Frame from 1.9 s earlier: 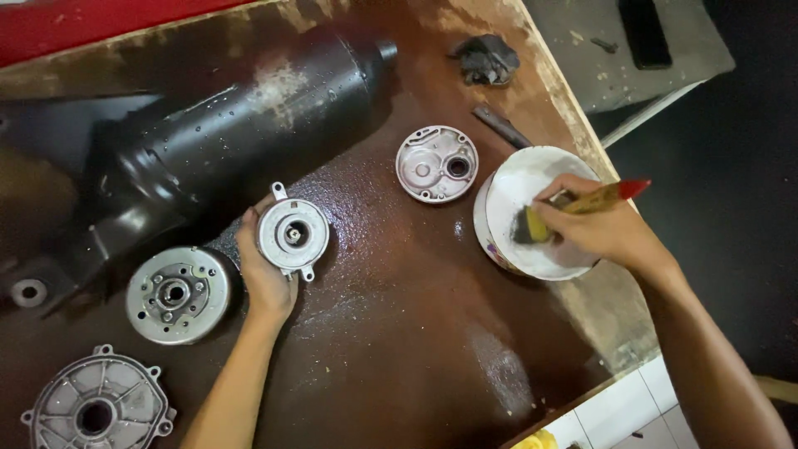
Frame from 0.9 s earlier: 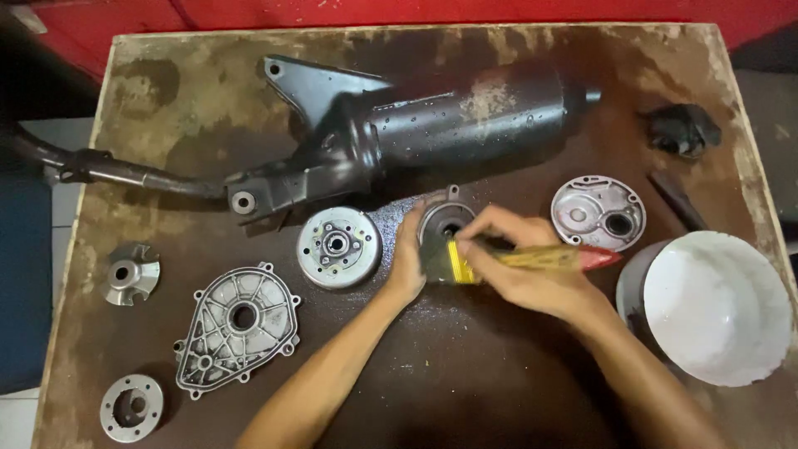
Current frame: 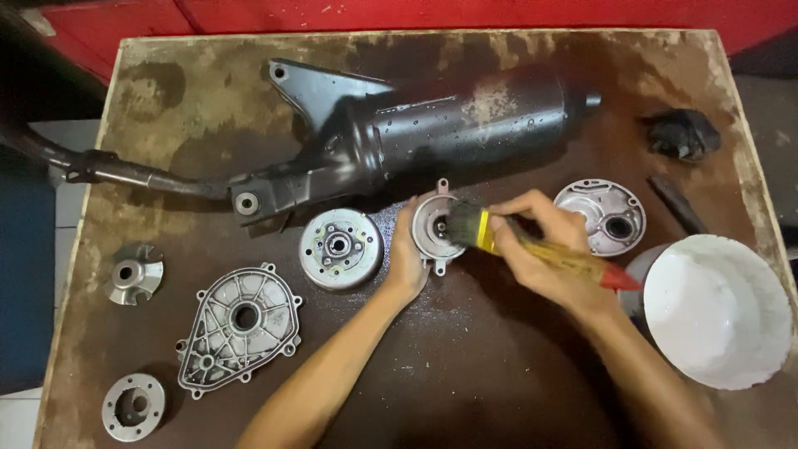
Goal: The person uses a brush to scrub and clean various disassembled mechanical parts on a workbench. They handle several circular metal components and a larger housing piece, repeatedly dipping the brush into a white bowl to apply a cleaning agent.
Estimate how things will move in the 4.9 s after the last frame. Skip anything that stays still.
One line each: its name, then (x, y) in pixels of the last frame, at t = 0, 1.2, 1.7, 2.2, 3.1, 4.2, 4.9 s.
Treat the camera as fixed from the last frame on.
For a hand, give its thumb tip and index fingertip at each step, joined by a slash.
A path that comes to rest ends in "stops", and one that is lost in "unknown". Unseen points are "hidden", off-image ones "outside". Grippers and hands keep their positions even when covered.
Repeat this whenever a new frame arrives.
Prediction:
yellow paintbrush with red tip: (536, 251) (526, 245) (532, 245) (538, 251) (512, 266) (521, 259) (531, 280)
right hand: (488, 234)/(489, 226) (469, 225)/(467, 217) (476, 230)/(475, 222) (483, 229)/(480, 221) (470, 235)/(468, 224) (479, 237)/(473, 230) (484, 247)/(481, 237)

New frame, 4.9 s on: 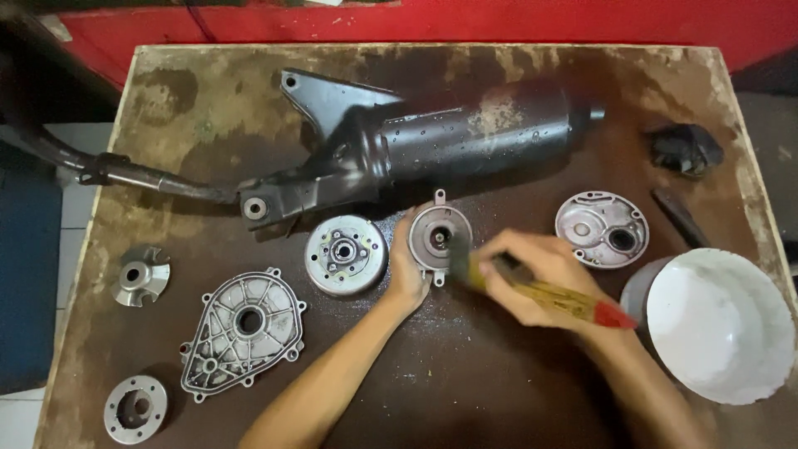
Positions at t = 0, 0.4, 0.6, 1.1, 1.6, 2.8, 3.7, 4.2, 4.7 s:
yellow paintbrush with red tip: (536, 289) (538, 260) (525, 267) (521, 266) (525, 273) (533, 258) (521, 256) (530, 268) (550, 267)
round metal housing with two mounting ears: (440, 237) (444, 237) (449, 239) (456, 245) (449, 240) (440, 235) (450, 238) (448, 238) (442, 238)
left hand: (404, 214)/(434, 205) (410, 211)/(444, 203) (411, 214)/(449, 207) (423, 220)/(455, 222) (413, 214)/(445, 208) (405, 212)/(439, 207) (415, 212)/(453, 207) (411, 213)/(441, 207) (408, 213)/(439, 209)
right hand: (490, 256)/(486, 246) (484, 242)/(480, 232) (478, 245)/(475, 235) (472, 245)/(468, 236) (481, 250)/(475, 242) (489, 228)/(488, 222) (467, 240)/(461, 234) (481, 248)/(475, 241) (502, 246)/(490, 237)

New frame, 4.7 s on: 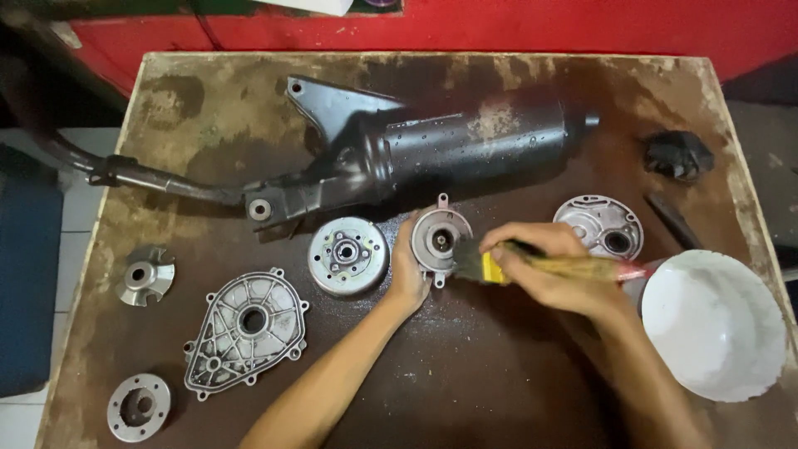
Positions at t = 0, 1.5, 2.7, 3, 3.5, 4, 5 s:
yellow paintbrush with red tip: (546, 267) (522, 266) (518, 263) (525, 256) (526, 260) (519, 272) (524, 268)
left hand: (409, 217)/(438, 212) (409, 215)/(442, 205) (424, 218)/(446, 208) (418, 216)/(446, 208) (413, 211)/(443, 209) (399, 218)/(460, 214) (409, 214)/(455, 207)
right hand: (500, 247)/(488, 238) (487, 230)/(477, 220) (470, 241)/(454, 238) (474, 238)/(460, 234) (476, 237)/(462, 231) (472, 250)/(454, 245) (484, 233)/(468, 226)

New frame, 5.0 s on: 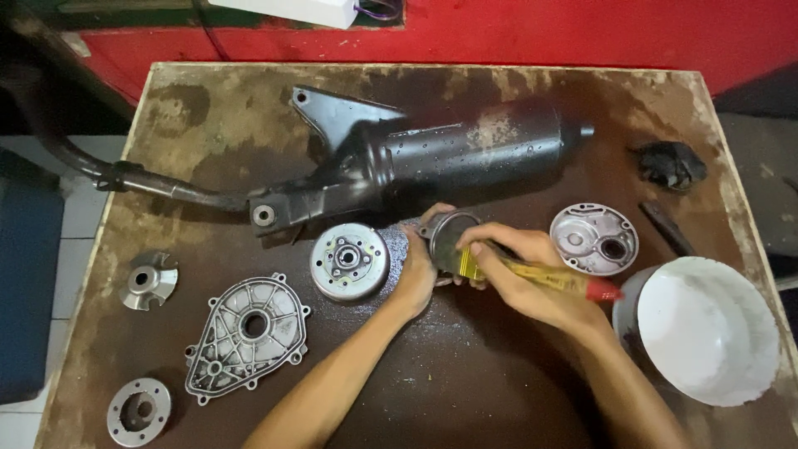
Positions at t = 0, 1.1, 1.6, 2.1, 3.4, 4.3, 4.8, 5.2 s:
yellow paintbrush with red tip: (521, 273) (530, 278) (532, 277) (525, 269) (529, 267) (529, 291) (522, 287) (519, 292)
left hand: (409, 221)/(454, 214) (419, 218)/(465, 217) (458, 237)/(463, 203) (420, 226)/(460, 222) (418, 220)/(457, 216) stops
right hand: (482, 239)/(467, 232) (481, 250)/(465, 248) (485, 249)/(467, 244) (482, 244)/(464, 238) (485, 239)/(468, 232) (506, 272)/(492, 272) (500, 272)/(483, 268) (504, 268)/(489, 265)

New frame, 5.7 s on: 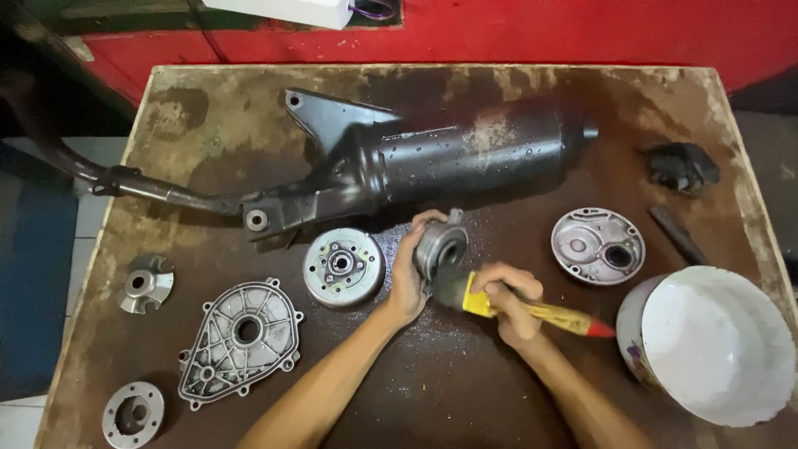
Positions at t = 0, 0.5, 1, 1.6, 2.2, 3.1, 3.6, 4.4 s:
yellow paintbrush with red tip: (519, 307) (545, 305) (538, 285) (537, 305) (774, 366) (532, 301) (517, 296) (543, 297)
round metal housing with two mounting ears: (439, 251) (437, 238) (454, 246) (456, 267) (454, 256) (451, 267) (449, 268) (442, 257)
left hand: (418, 225)/(442, 218) (438, 234)/(440, 216) (446, 241)/(462, 225) (408, 231)/(466, 217) (415, 223)/(466, 229) (418, 227)/(466, 238) (416, 230)/(460, 238) (407, 223)/(463, 239)
right hand: (501, 280)/(487, 277) (524, 278)/(511, 278) (501, 270)/(486, 264) (498, 266)/(487, 261) (727, 344)/(727, 343) (483, 270)/(481, 257) (472, 275)/(470, 264) (489, 274)/(487, 263)

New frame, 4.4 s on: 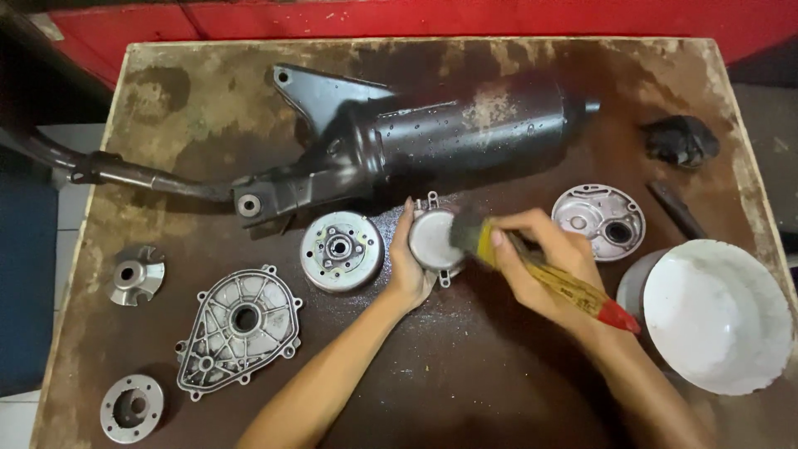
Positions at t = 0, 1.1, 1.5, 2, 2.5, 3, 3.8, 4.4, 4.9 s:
yellow paintbrush with red tip: (541, 276) (520, 276) (526, 268) (529, 284) (528, 289) (530, 286) (524, 277) (525, 280) (521, 284)
right hand: (486, 255)/(484, 244) (477, 249)/(475, 239) (480, 247)/(475, 238) (481, 257)/(478, 246) (482, 259)/(479, 248) (487, 257)/(482, 252) (472, 262)/(468, 251) stops

